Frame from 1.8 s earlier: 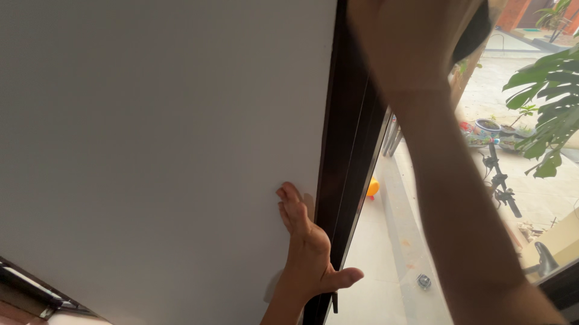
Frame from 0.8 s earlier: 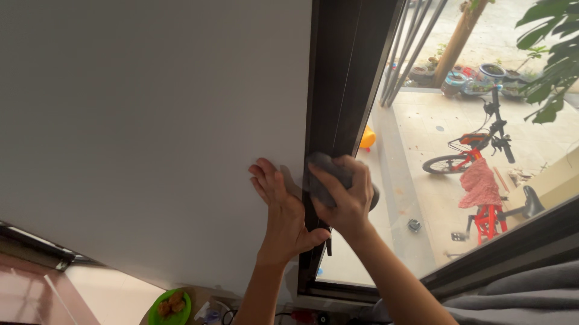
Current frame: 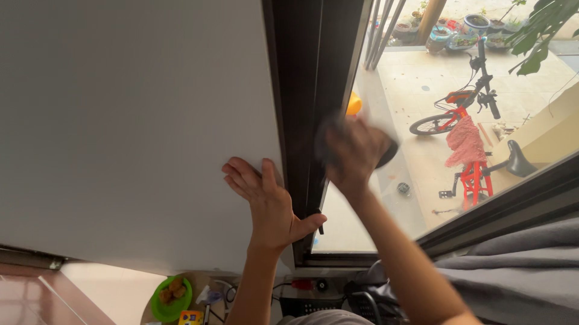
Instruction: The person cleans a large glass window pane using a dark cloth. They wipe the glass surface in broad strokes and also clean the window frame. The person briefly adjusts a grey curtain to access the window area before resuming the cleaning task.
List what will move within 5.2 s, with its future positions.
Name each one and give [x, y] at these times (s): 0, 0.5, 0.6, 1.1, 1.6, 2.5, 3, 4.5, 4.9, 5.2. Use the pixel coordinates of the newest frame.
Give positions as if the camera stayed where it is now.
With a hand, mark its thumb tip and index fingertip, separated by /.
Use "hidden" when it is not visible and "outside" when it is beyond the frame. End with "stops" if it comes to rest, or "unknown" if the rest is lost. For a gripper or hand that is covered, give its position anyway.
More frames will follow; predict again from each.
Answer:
dark grey cleaning cloth: [348, 143] [433, 93] [461, 88] [420, 140] [374, 167] [399, 145] [469, 161] [524, 139] [519, 83] outside
left hand: [324, 218]/[264, 161] [339, 191]/[303, 147] [339, 191]/[304, 147] [339, 199]/[306, 152] [373, 208]/[329, 143] [374, 193]/[321, 133] [374, 197]/[325, 134] [372, 193]/[323, 134] [368, 193]/[318, 136] [366, 192]/[322, 134]
right hand: [330, 152]/[328, 133] [392, 113]/[413, 94] [413, 107]/[438, 95] [397, 140]/[408, 133] [349, 166]/[346, 161] [382, 146]/[376, 134] [460, 156]/[495, 153] [502, 130]/[577, 137] [456, 87]/[560, 58] outside

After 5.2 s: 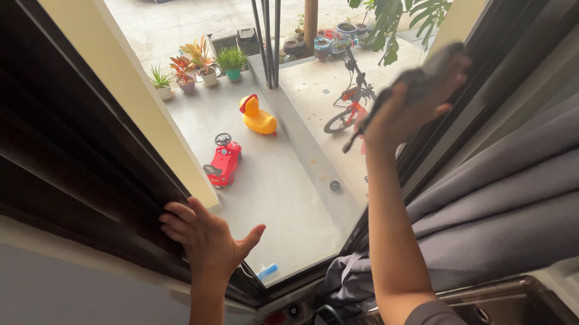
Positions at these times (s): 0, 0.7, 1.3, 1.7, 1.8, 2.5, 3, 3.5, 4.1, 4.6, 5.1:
dark grey cleaning cloth: [418, 84] [502, 32] [465, 85] [438, 137] [475, 112] [536, 62] [468, 123] [336, 279] [329, 286] [308, 284] [312, 290]
left hand: [261, 226]/[187, 198] [258, 232]/[184, 201] [279, 225]/[203, 193] [282, 219]/[208, 187] [281, 220]/[208, 188] [277, 211]/[211, 185] [285, 213]/[218, 176] [323, 278]/[285, 239] [318, 286]/[320, 272] [294, 287]/[290, 271] [285, 280]/[290, 283]
right hand: [398, 86]/[453, 69] [473, 26]/[534, 5] [451, 89]/[479, 66] [436, 138]/[455, 120] [468, 116]/[498, 98] [518, 58]/[572, 43] [462, 125]/[498, 110] [333, 266]/[333, 249] [346, 275]/[333, 248] [322, 279]/[305, 268] [336, 269]/[321, 260]

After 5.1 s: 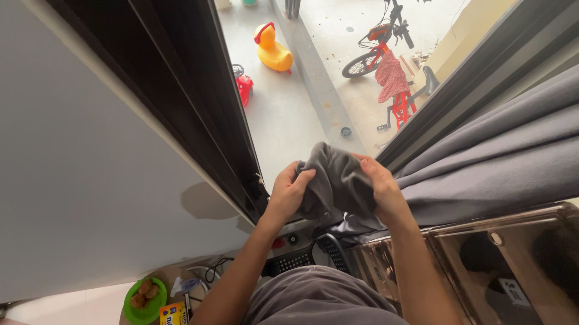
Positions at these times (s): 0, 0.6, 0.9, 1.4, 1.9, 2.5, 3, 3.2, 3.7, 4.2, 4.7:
dark grey cleaning cloth: [335, 182] [336, 216] [337, 217] [335, 196] [341, 185] [344, 182] [368, 98] [441, 90] outside [340, 55] outside
left hand: [310, 171]/[314, 175] [313, 194]/[300, 183] [320, 198]/[317, 200] [303, 175]/[304, 190] [313, 189]/[301, 173] [340, 200]/[335, 179] [370, 146]/[384, 109] [384, 158]/[386, 108] [323, 66]/outside [318, 86]/outside [323, 98]/[235, 9]
right hand: [362, 164]/[346, 158] [348, 211]/[333, 209] [341, 207]/[329, 207] [351, 193]/[342, 186] [346, 184]/[344, 188] [341, 173]/[341, 165] [412, 118]/[375, 113] [505, 93]/[455, 66] outside [320, 80]/[326, 46] outside

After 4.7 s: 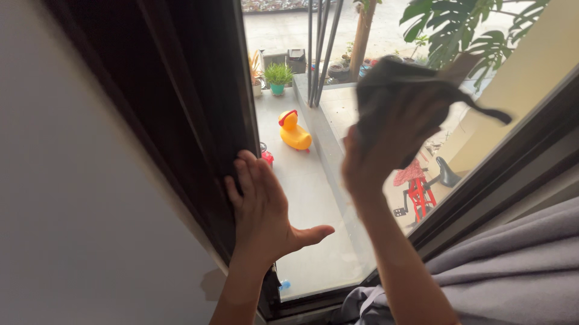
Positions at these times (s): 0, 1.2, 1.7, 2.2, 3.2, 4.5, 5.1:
dark grey cleaning cloth: [403, 104] [305, 177] [385, 79] [378, 163] [506, 8] [386, 26] outside
left hand: [330, 232]/[256, 160] [322, 235]/[245, 164] [325, 232]/[251, 161] [325, 236]/[254, 165] [325, 233]/[254, 160] [317, 214]/[255, 165] [317, 206]/[261, 161]
right hand: [354, 132]/[407, 99] [278, 205]/[282, 180] [358, 114]/[368, 78] [349, 168]/[376, 139] [453, 0]/outside [389, 60]/outside outside

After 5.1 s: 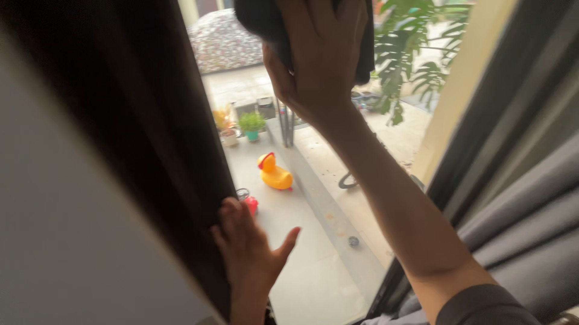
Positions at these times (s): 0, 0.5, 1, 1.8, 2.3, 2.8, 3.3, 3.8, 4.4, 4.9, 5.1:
dark grey cleaning cloth: [303, 27] [399, 83] [451, 113] [364, 168] [295, 170] [351, 163] [277, 255] [302, 196] [286, 256] [341, 232] [326, 235]
left hand: [297, 232]/[237, 200] [289, 234]/[227, 203] [296, 234]/[232, 196] [255, 242]/[192, 210] [259, 245]/[194, 210] [272, 280]/[211, 255] [274, 300]/[215, 259] [276, 305]/[220, 259] [280, 304]/[221, 261] [286, 299]/[224, 253] [288, 295]/[224, 252]

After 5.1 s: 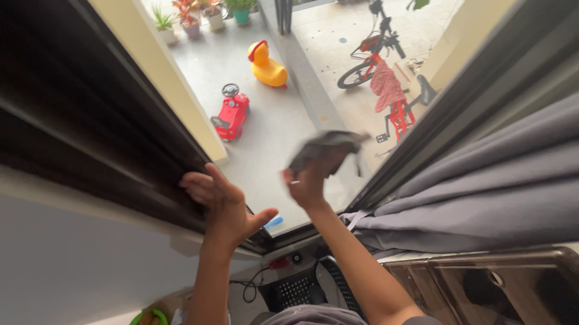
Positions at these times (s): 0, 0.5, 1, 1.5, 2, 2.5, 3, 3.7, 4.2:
dark grey cleaning cloth: [326, 152] [398, 114] [367, 116] [400, 142] [460, 24] [418, 131] [492, 33] [439, 109] outside
left hand: [279, 213]/[207, 166] [275, 214]/[205, 169] [276, 209]/[205, 165] [277, 206]/[205, 167] [276, 206]/[202, 167] [275, 201]/[201, 164] [272, 206]/[201, 170] [347, 156]/[309, 113] [343, 155]/[314, 113]
right hand: [286, 167]/[317, 142] [361, 123]/[408, 106] [336, 134]/[365, 106] [379, 142]/[410, 134] [439, 39]/[501, 1] [391, 134]/[428, 129] [463, 54]/[513, 14] [404, 116]/[444, 99] outside

